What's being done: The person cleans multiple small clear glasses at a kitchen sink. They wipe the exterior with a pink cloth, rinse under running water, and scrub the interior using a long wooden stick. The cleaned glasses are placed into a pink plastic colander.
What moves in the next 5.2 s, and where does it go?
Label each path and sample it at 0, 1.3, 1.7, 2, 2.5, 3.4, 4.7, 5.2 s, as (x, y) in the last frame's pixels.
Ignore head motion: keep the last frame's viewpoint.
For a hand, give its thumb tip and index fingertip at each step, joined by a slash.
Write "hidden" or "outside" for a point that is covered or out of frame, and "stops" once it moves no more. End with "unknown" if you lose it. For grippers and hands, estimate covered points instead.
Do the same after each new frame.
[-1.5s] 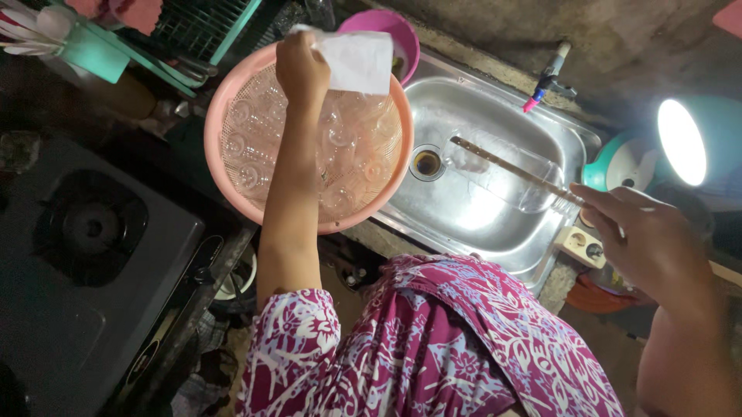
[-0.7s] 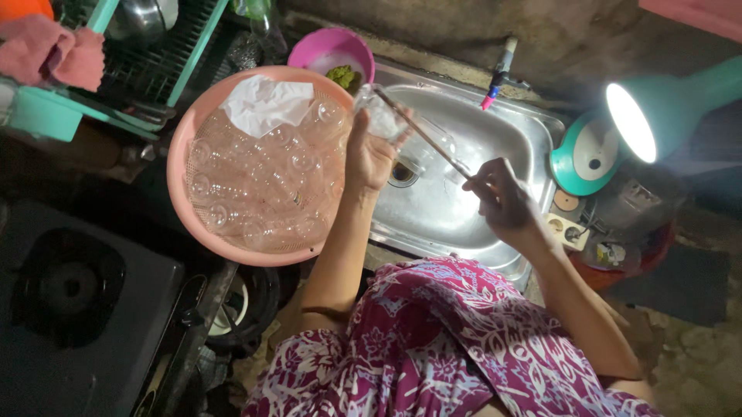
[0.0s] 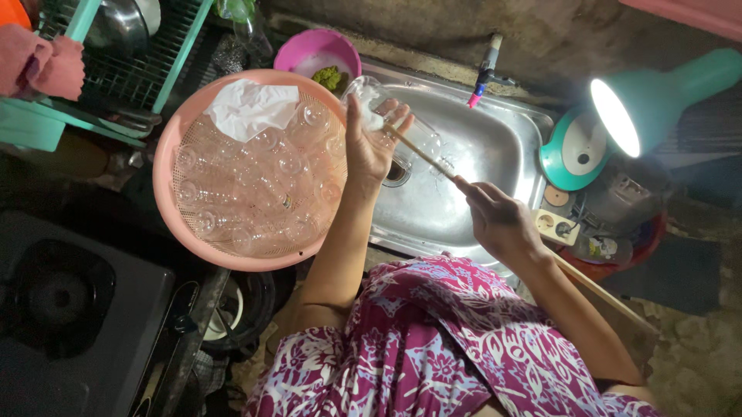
long wooden stick: (510, 222) (501, 229) (512, 215) (520, 224) (495, 232) (495, 222) (517, 201) (556, 224)
clear plastic bottle: (397, 122) (405, 129) (404, 125) (404, 116) (404, 119) (413, 116) (410, 104) (377, 98)
small white tissue wad: (372, 116) (387, 120) (390, 118) (395, 116) (392, 111) (394, 99) (385, 92) (369, 102)
left hand: (353, 102)/(376, 94) (362, 103)/(389, 95) (365, 97)/(379, 84) (361, 91)/(375, 75) (360, 94)/(381, 77) (367, 91)/(385, 74) (367, 84)/(377, 70) (336, 75)/(352, 63)
right hand: (469, 200)/(454, 181) (467, 208)/(459, 190) (483, 207)/(476, 188) (490, 213)/(480, 192) (492, 219)/(476, 201) (491, 218)/(479, 196) (489, 189)/(478, 163) (530, 217)/(518, 195)

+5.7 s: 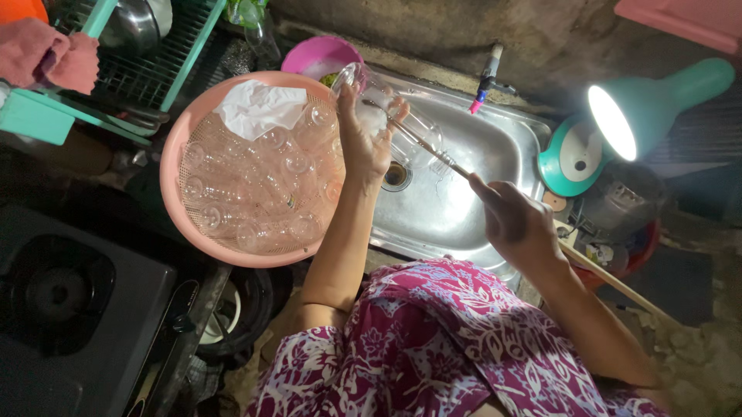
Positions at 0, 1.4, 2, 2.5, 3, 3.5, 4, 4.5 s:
long wooden stick: (516, 208) (495, 216) (490, 146) (487, 186) (513, 196) (517, 209) (510, 210) (501, 194)
clear plastic bottle: (390, 116) (385, 92) (414, 29) (406, 32) (394, 61) (378, 61) (376, 59) (378, 66)
small white tissue wad: (372, 117) (377, 116) (414, 26) (398, 61) (407, 85) (399, 97) (398, 93) (392, 106)
left hand: (349, 92)/(356, 76) (377, 80)/(368, 67) (393, 13)/outside (377, 15)/outside (370, 46)/(381, 37) (353, 44)/(367, 43) (358, 36)/(361, 41) (351, 47)/(373, 43)
right hand: (485, 201)/(470, 179) (473, 207)/(466, 190) (486, 139)/(482, 111) (467, 163)/(460, 146) (483, 173)/(471, 150) (478, 178)/(473, 162) (475, 183)/(462, 156) (478, 179)/(463, 169)

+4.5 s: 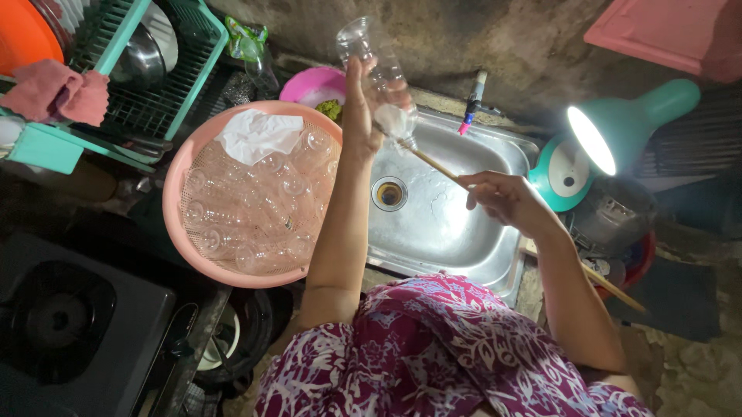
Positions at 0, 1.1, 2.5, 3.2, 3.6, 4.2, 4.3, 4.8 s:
long wooden stick: (499, 206) (460, 221) (472, 241) (460, 240) (480, 229) (469, 213) (470, 217) (468, 229)
clear plastic bottle: (378, 81) (305, 124) (325, 159) (378, 151) (407, 148) (408, 144) (408, 141) (405, 134)
small white tissue wad: (391, 119) hidden (352, 177) (393, 156) (414, 156) hidden hidden hidden
left hand: (351, 63)/(373, 59) (310, 137)/(284, 108) (327, 142)/(316, 143) (360, 141)/(389, 137) (389, 139)/(403, 136) (403, 136)/(408, 135) (405, 136)/(410, 134) (401, 131)/(402, 120)
right hand: (476, 192)/(461, 182) (424, 206)/(411, 184) (420, 218)/(400, 200) (443, 210)/(430, 200) (448, 200)/(445, 191) (447, 194)/(447, 192) (447, 196)/(447, 192) (447, 209)/(442, 196)

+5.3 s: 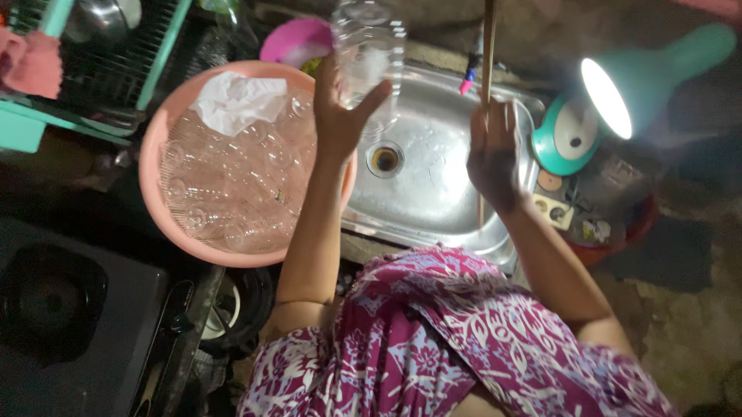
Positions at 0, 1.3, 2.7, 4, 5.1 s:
long wooden stick: (485, 104) hidden (532, 16) (435, 181) (399, 181)
clear plastic bottle: (369, 60) (416, 52) (321, 135) stops
small white tissue wad: (371, 64) hidden (322, 162) stops
left hand: (383, 84)/(334, 47) (443, 102)/(379, 3) (479, 8)/outside (407, 46)/outside outside
right hand: (475, 114)/(479, 95) (505, 42)/outside (481, 16)/outside (429, 166)/(426, 155) outside

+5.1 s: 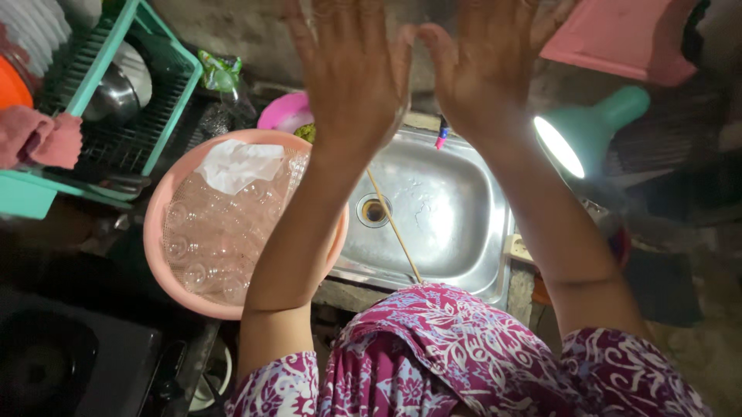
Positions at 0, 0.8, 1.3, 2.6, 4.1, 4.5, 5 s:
long wooden stick: (388, 214) (388, 214) (388, 214) (388, 214) (392, 215) (426, 232) (473, 292)
clear plastic bottle: (294, 185) (294, 185) (294, 185) (301, 182) (281, 162) (272, 166) (297, 149)
small white tissue wad: (297, 215) (297, 215) (297, 215) hidden (300, 190) (298, 185) (326, 172)
left hand: (411, 24)/outside (386, 219)/(353, 168) (359, 233)/(314, 185) (312, 198)/(272, 168) (284, 157)/(253, 157) (271, 164)/(269, 163) (300, 149)/(286, 149)
right hand: (422, 25)/outside (383, 214)/(411, 162) (352, 230)/(371, 170) (382, 227)/(378, 221) (395, 246)/(393, 238) (449, 254)/(446, 240) (496, 305)/(487, 288)

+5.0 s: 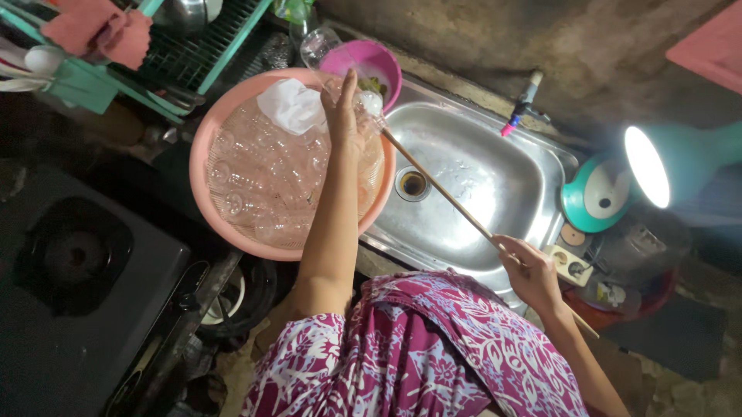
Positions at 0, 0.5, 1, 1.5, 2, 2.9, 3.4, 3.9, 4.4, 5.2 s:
long wooden stick: (487, 234) (499, 227) (496, 216) (484, 207) (465, 203) (485, 206) (510, 239) (494, 223) (496, 221) (477, 137)
clear plastic bottle: (343, 79) (453, 118) (451, 120) (423, 117) (409, 124) (426, 127) (408, 99) (427, 75) (421, 55) (396, 71)
small white tissue wad: (369, 104) (458, 113) (460, 109) (426, 115) (409, 111) (423, 142) (412, 133) (438, 115) (435, 98) (423, 120)
left hand: (353, 72)/(332, 78) (468, 117)/(457, 120) (473, 123)/(443, 123) (442, 124)/(417, 121) (423, 121)/(401, 116) (423, 119)/(411, 123) (408, 94)/(401, 94) (447, 91)/(438, 81) (428, 69)/(417, 53) (412, 87)/(395, 76)
right hand: (502, 254)/(497, 237) (484, 236)/(489, 215) (490, 235)/(491, 211) (475, 218)/(475, 198) (457, 210)/(454, 188) (468, 200)/(460, 178) (478, 214)/(469, 195) (486, 217)/(478, 192) (488, 222)/(483, 201) (435, 146)/(433, 144)

